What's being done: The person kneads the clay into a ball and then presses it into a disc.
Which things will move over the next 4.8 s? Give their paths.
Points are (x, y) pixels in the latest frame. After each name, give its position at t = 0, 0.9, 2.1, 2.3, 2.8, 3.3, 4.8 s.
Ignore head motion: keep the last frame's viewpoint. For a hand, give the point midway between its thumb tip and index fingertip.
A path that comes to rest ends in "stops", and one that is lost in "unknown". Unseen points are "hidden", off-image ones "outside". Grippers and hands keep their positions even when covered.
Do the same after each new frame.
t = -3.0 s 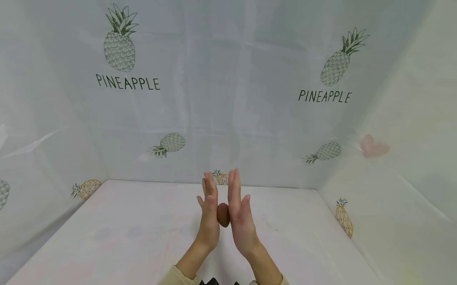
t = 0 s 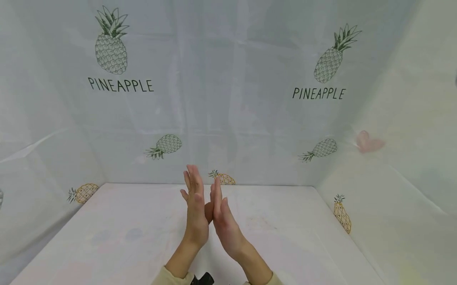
brown lump of clay: (208, 212) (220, 211) (223, 209) (231, 209) (236, 213) (211, 211) (203, 211)
left hand: (194, 180) (202, 186) (209, 188) (217, 193) (221, 200) (192, 183) (181, 178)
right hand: (222, 188) (236, 182) (247, 179) (255, 177) (251, 177) (233, 185) (220, 189)

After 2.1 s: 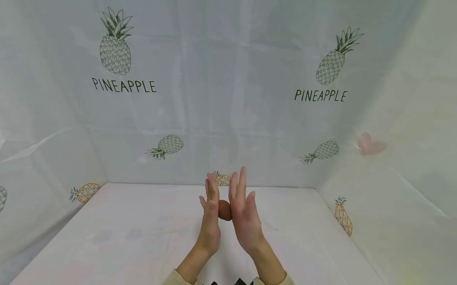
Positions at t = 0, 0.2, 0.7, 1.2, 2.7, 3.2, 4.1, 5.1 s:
brown lump of clay: (225, 210) (232, 210) (238, 213) (213, 211) (205, 211) (224, 210) (209, 209) (213, 212)
left hand: (211, 189) (219, 194) (223, 200) (195, 183) (184, 178) (207, 188) (190, 179) (197, 182)
right hand: (250, 180) (257, 178) (253, 178) (235, 186) (222, 190) (247, 180) (226, 189) (229, 187)

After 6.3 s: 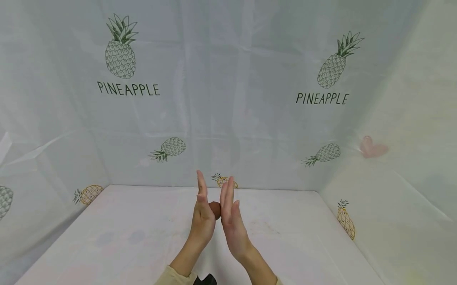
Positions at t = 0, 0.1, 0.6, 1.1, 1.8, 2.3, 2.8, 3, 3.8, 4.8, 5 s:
brown lump of clay: (215, 210) (215, 210) (217, 209) (216, 209) (203, 211) (195, 216) hidden hidden hidden hidden hidden
left hand: (197, 184) (199, 184) (203, 183) (201, 182) (193, 183) (195, 189) (192, 202) (191, 209) (186, 224) stops
right hand: (235, 190) (235, 189) (236, 189) (237, 186) (250, 190) (246, 204) (246, 213) (244, 216) unknown

